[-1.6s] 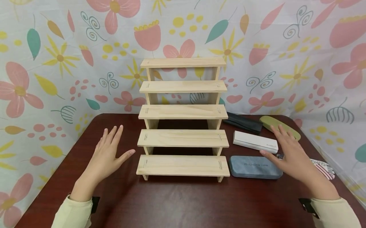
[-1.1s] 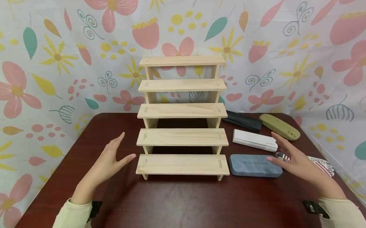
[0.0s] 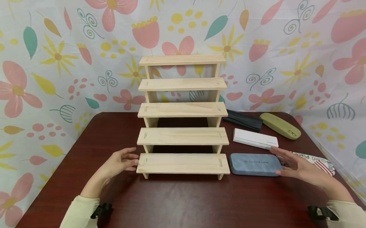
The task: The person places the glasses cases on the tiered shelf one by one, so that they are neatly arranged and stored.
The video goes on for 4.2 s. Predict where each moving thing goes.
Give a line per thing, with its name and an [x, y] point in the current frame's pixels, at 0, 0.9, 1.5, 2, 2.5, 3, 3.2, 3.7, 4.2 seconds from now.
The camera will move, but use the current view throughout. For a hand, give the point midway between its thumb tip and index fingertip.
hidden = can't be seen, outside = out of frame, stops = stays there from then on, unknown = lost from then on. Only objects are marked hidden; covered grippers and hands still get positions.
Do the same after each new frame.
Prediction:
blue-grey glasses case: [256, 165] [256, 164] [256, 164] [257, 160] [264, 144] [271, 118] [270, 108] [250, 81] [224, 59]
right hand: [280, 159] [275, 163] [276, 164] [278, 158] [286, 145] [293, 121] [292, 109] [273, 83] [246, 59]

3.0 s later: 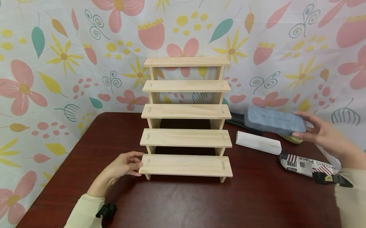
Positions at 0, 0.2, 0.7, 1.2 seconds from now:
blue-grey glasses case: [275, 121] [274, 111] [255, 84] [228, 61]
right hand: [297, 124] [296, 112] [277, 86] [250, 62]

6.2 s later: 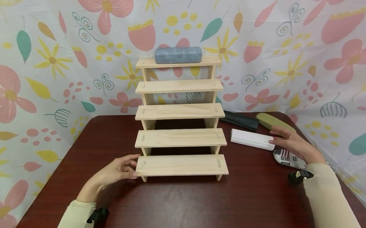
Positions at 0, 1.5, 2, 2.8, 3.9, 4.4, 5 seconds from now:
white rectangular glasses case: [253, 139] [250, 136] [253, 130] [261, 106] [249, 83] [228, 77] [198, 77]
right hand: [277, 133] [271, 135] [275, 129] [286, 109] [274, 84] [254, 76] [223, 74]

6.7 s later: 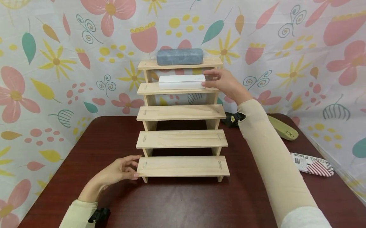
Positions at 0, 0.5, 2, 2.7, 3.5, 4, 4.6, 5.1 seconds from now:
black glasses case: [229, 121] [229, 121] [229, 121] [240, 121] [240, 118] [245, 115] [250, 108] [253, 106]
right hand: [209, 78] [235, 76] [262, 121] [260, 125] [258, 121] [265, 117] [273, 112] [280, 109]

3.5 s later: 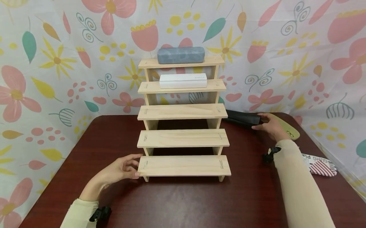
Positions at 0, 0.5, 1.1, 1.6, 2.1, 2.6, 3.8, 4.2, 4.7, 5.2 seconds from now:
black glasses case: [242, 118] [247, 114] [252, 108] [256, 106] [254, 106] [239, 106] [182, 106] stops
right hand: [260, 120] [267, 116] [276, 111] [283, 108] [280, 109] [265, 108] [207, 103] [208, 105] [207, 107] [227, 104]

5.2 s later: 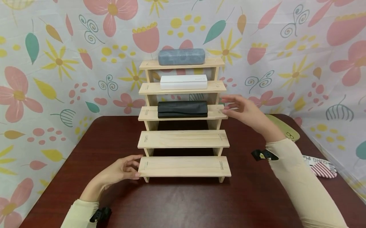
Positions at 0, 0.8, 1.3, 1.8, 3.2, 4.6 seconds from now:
flag and newsprint patterned glasses case: [314, 166] [314, 166] [314, 166] [314, 166] [297, 161] [280, 140]
right hand: [228, 105] [300, 133] [325, 149] [329, 161] [320, 163] [305, 144]

